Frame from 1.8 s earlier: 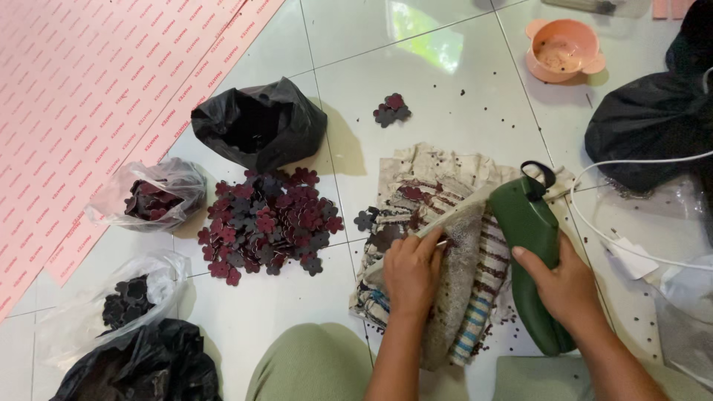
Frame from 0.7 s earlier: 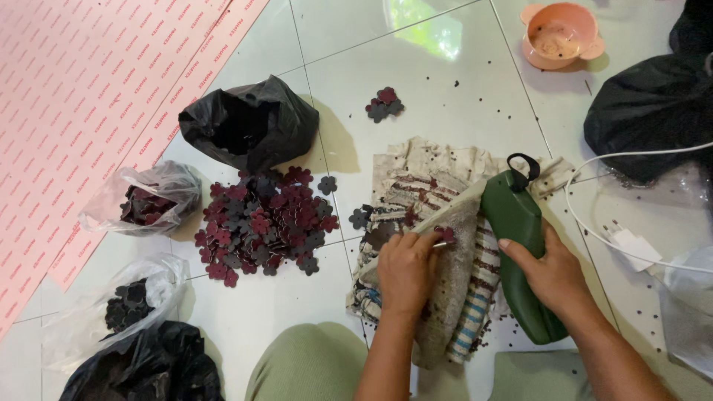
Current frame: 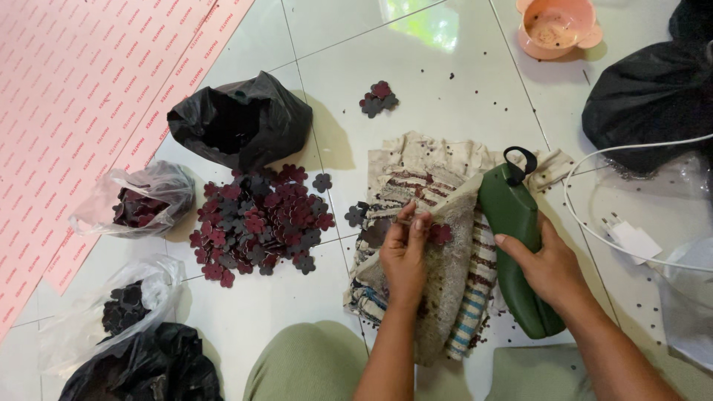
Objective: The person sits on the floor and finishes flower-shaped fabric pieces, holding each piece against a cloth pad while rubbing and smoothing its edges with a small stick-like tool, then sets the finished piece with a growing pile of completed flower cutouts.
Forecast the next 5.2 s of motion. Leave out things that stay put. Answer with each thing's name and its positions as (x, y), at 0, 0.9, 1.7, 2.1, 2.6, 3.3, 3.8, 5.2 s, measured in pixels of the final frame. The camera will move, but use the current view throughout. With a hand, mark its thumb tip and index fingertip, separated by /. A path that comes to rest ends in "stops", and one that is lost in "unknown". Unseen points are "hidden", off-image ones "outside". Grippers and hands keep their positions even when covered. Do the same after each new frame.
green plastic shoe last: (517, 246) (532, 235) (601, 252) (500, 259) (508, 265) (527, 244) (521, 232) (514, 236)
small metal punch tool: (405, 223) (435, 227) (453, 226) hidden hidden (435, 234) hidden (384, 161)
maroon and gray flower cutout: (440, 234) hidden hidden hidden hidden (445, 232) (319, 208) hidden
maroon and gray flower cutout: (380, 94) (380, 94) (380, 94) (380, 94) (380, 94) (380, 94) (380, 94) (397, 147)
left hand: (418, 223)/(415, 207) (441, 231)/(441, 216) (452, 235)/(454, 222) (450, 239)/(452, 218) (441, 227)/(440, 218) (435, 241)/(431, 220) (321, 204)/(319, 192) (397, 161)/(387, 153)
right hand: (501, 239)/(529, 212) (517, 252)/(567, 200) (521, 306)/(575, 233) (493, 278)/(520, 240) (500, 273)/(519, 236) (518, 241)/(536, 219) (511, 228)/(531, 214) (501, 235)/(528, 229)

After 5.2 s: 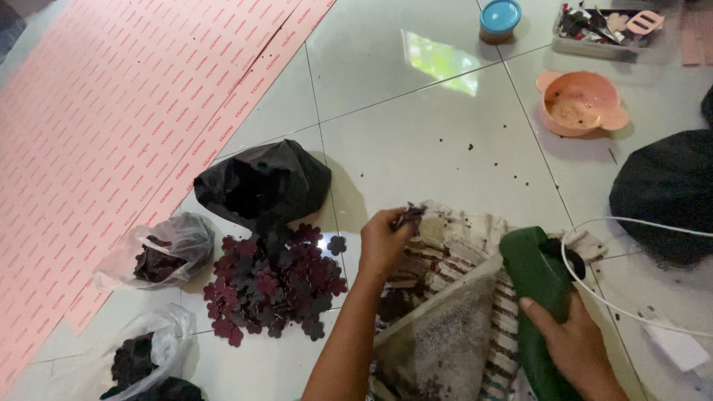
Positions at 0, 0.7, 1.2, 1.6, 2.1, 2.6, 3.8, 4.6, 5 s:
green plastic shoe last: (540, 306) (540, 308) (544, 301) (541, 299) (541, 298) (542, 300) (586, 359) (505, 335) (529, 360)
small metal punch tool: (401, 219) (390, 208) (427, 293) (435, 286) (422, 288) (431, 295) (468, 295) hidden hidden
maroon and gray flower cutout: (410, 216) (400, 214) (447, 303) (459, 303) (456, 303) (456, 303) hidden hidden hidden
maroon and gray flower cutout: (412, 216) (414, 253) stops
maroon and gray flower cutout: (413, 214) (456, 262) stops
maroon and gray flower cutout: (414, 212) (456, 249) stops
left hand: (415, 221)/(405, 211) (406, 210)/(397, 204) (448, 302)/(442, 294) (452, 298)/(440, 284) (429, 291)/(428, 281) (446, 299)/(448, 292) (469, 304)/(472, 288) (473, 304)/(476, 290) (460, 288)/(462, 278)
right hand: (526, 304)/(556, 298) (525, 300)/(550, 285) (524, 295)/(552, 280) (524, 294)/(552, 275) (523, 292)/(552, 267) (522, 294)/(551, 274) outside/(585, 318) (504, 377)/(528, 319) (514, 377)/(547, 317)

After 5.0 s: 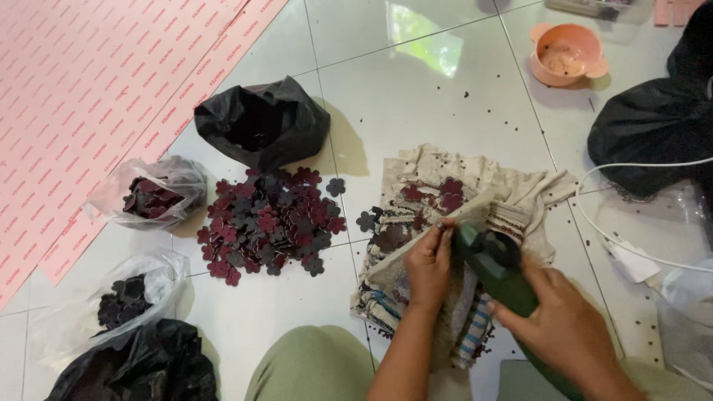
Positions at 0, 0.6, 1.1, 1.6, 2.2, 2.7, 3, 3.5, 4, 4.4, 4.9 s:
green plastic shoe last: (508, 290) (525, 261) (523, 259) (518, 258) (516, 257) (514, 258) (514, 259) (521, 254) (484, 274) (506, 275) (638, 355)
small metal punch tool: hidden (439, 241) (347, 229) (402, 193) (409, 226) (417, 232) (421, 234) (445, 244) (450, 242) (455, 241) (460, 240)
maroon and gray flower cutout: hidden (454, 238) (339, 220) (350, 213) stops
maroon and gray flower cutout: (412, 193) (412, 193) (412, 193) (410, 195) (361, 222) stops
left hand: (449, 232)/(451, 223) (443, 244)/(437, 228) (353, 221)/(344, 218) (407, 200)/(406, 188) (418, 227)/(418, 213) (421, 233)/(423, 225) (425, 234)/(427, 225) (448, 249)/(451, 237) (451, 257)/(455, 243) (456, 254)/(460, 241) (460, 254)/(466, 237)
right hand: (495, 305)/(525, 253) (513, 256)/(534, 231) (509, 255)/(529, 233) (505, 253)/(527, 227) (503, 252)/(523, 225) (502, 254)/(524, 228) (499, 255)/(523, 228) (512, 276)/(539, 241) (478, 297)/(503, 233) (486, 314)/(495, 260) (532, 309)/(585, 235)

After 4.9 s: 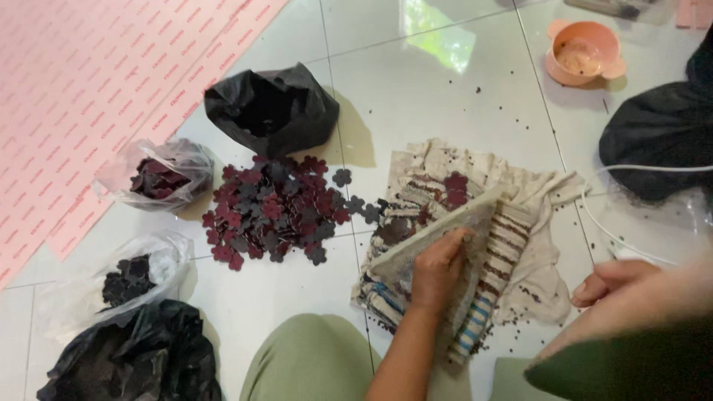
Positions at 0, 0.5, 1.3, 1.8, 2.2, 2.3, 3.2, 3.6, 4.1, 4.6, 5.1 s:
green plastic shoe last: (635, 356) (515, 281) (533, 265) (527, 261) (527, 260) (523, 260) (528, 255) (527, 256) (525, 257) (525, 252) (478, 269)
small metal punch tool: (463, 236) (448, 226) (443, 234) (429, 193) (428, 191) (430, 190) (412, 220) (421, 224) (426, 227) (449, 236) hidden
maroon and gray flower cutout: (456, 197) (456, 197) (456, 197) (447, 197) (446, 198) (446, 197) (446, 239) (446, 239) (446, 239) hidden hidden
left hand: (462, 250)/(469, 233) (453, 234)/(453, 222) (441, 240)/(438, 226) (442, 201)/(429, 199) (441, 197)/(430, 193) (446, 199)/(432, 194) (424, 222)/(424, 209) (430, 227)/(432, 218) (436, 229)/(442, 221) (452, 242)/(457, 230) (454, 251)/(459, 237)
right hand: (532, 306)/(590, 236) (501, 292)/(530, 236) (528, 255)/(540, 238) (523, 254)/(535, 234) (521, 252)/(530, 233) (520, 251)/(529, 234) (521, 247)/(531, 228) (521, 249)/(532, 229) (518, 251)/(533, 229) (514, 267)/(554, 216) (472, 283)/(502, 231)

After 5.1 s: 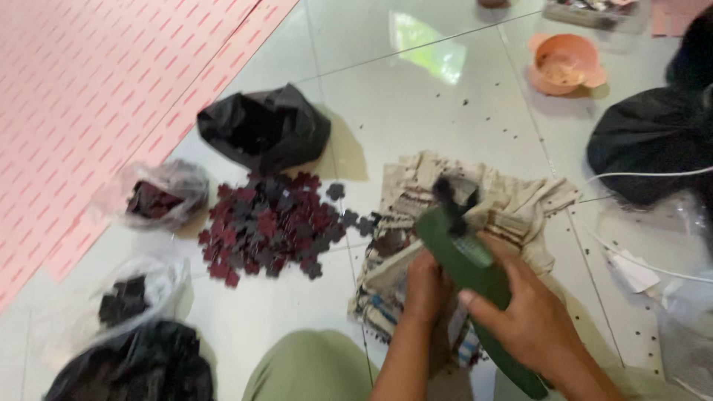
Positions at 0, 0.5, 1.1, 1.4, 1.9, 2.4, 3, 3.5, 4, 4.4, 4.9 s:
green plastic shoe last: (474, 278) (474, 271) (512, 280) (508, 284) (521, 276) (520, 260) (516, 257) (504, 264) (509, 284) (508, 283) (514, 287)
small metal punch tool: hidden hidden hidden (439, 237) (438, 237) (362, 239) (421, 186) (414, 227) (433, 240) (439, 249) (428, 242)
maroon and gray flower cutout: hidden hidden hidden hidden (449, 249) (361, 228) hidden hidden hidden hidden hidden
maroon and gray flower cutout: (442, 192) (442, 192) (442, 192) (442, 192) (442, 192) (442, 192) (440, 191) (442, 237) stops
left hand: (450, 261)/(455, 247) (453, 265)/(455, 250) (452, 259)/(456, 246) (444, 241)/(452, 233) (436, 250)/(432, 237) (375, 231)/(371, 225) (432, 188)/(421, 184) (429, 232)/(417, 228) (444, 249)/(434, 235) (436, 251)/(436, 238) (431, 243)/(427, 238)
right hand: (468, 294)/(496, 239) (477, 309)/(502, 247) (478, 310)/(500, 250) (491, 298)/(523, 242) (513, 273)/(531, 245) (510, 256)/(529, 233) (509, 252)/(521, 233) (494, 274)/(518, 224) (493, 304)/(508, 239) stops

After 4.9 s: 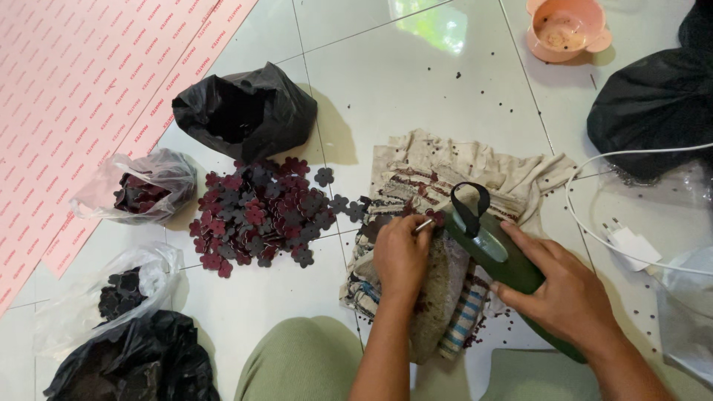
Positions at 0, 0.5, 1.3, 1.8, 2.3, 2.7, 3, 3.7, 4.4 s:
green plastic shoe last: (510, 270) (497, 275) (510, 268) (505, 265) (515, 251) stops
small metal punch tool: (423, 225) (419, 218) (431, 223) (426, 218) (425, 250) (419, 210) (439, 214) (398, 228) (407, 231)
maroon and gray flower cutout: (435, 219) (434, 217) (433, 212) (432, 209) (434, 212) (433, 212) (450, 212) (454, 220) (454, 220)
left hand: (426, 226)/(422, 222) (427, 219)/(422, 218) (441, 229)/(432, 217) (422, 220)/(419, 213) (420, 253)/(422, 242) (430, 215)/(420, 204) (443, 224)/(437, 209) (401, 226)/(403, 212) (421, 230)/(423, 217)
right hand: (494, 288)/(507, 222) (488, 306)/(486, 228) (500, 281)/(512, 217) (489, 285)/(503, 221) (507, 260)/(530, 211) (505, 254)/(527, 208) (506, 251)/(530, 207) (504, 254)/(529, 207) (504, 257)/(528, 205)

